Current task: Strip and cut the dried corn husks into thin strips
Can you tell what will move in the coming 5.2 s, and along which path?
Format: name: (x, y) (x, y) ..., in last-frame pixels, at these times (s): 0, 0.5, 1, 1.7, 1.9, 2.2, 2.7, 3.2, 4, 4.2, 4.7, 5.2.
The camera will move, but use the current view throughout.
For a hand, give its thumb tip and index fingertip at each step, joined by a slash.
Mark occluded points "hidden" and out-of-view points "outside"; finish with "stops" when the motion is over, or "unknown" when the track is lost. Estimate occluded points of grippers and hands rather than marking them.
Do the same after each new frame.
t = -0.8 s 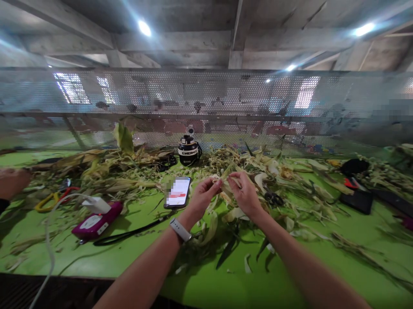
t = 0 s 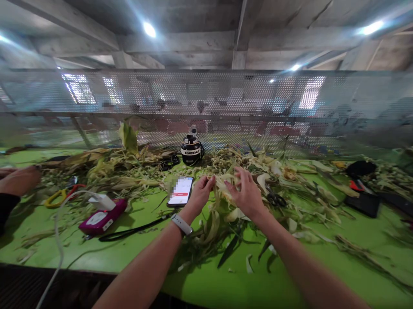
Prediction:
pale dried corn husk: (221, 183) (223, 182) (221, 181) (229, 187) (227, 190) (224, 190) (228, 182) stops
left hand: (218, 177)/(212, 186) (221, 180)/(215, 187) (220, 181)/(217, 187) (227, 189)/(220, 197) (226, 189)/(219, 195) (220, 182)/(212, 190) (227, 190)/(224, 195) (227, 192)/(222, 189) (229, 192)/(219, 187) (229, 192)/(219, 188) (229, 192)/(217, 186) (230, 194)/(221, 187)
right hand: (227, 183)/(232, 171) (224, 188)/(223, 189) (218, 194)/(218, 194) (228, 183)/(231, 186) (226, 185)/(227, 183) (224, 192)/(218, 182) (234, 178)/(231, 185) (226, 181)/(229, 187) (231, 192)/(235, 196) (229, 190)/(232, 195) (228, 188)/(230, 190) (229, 190)/(230, 193)

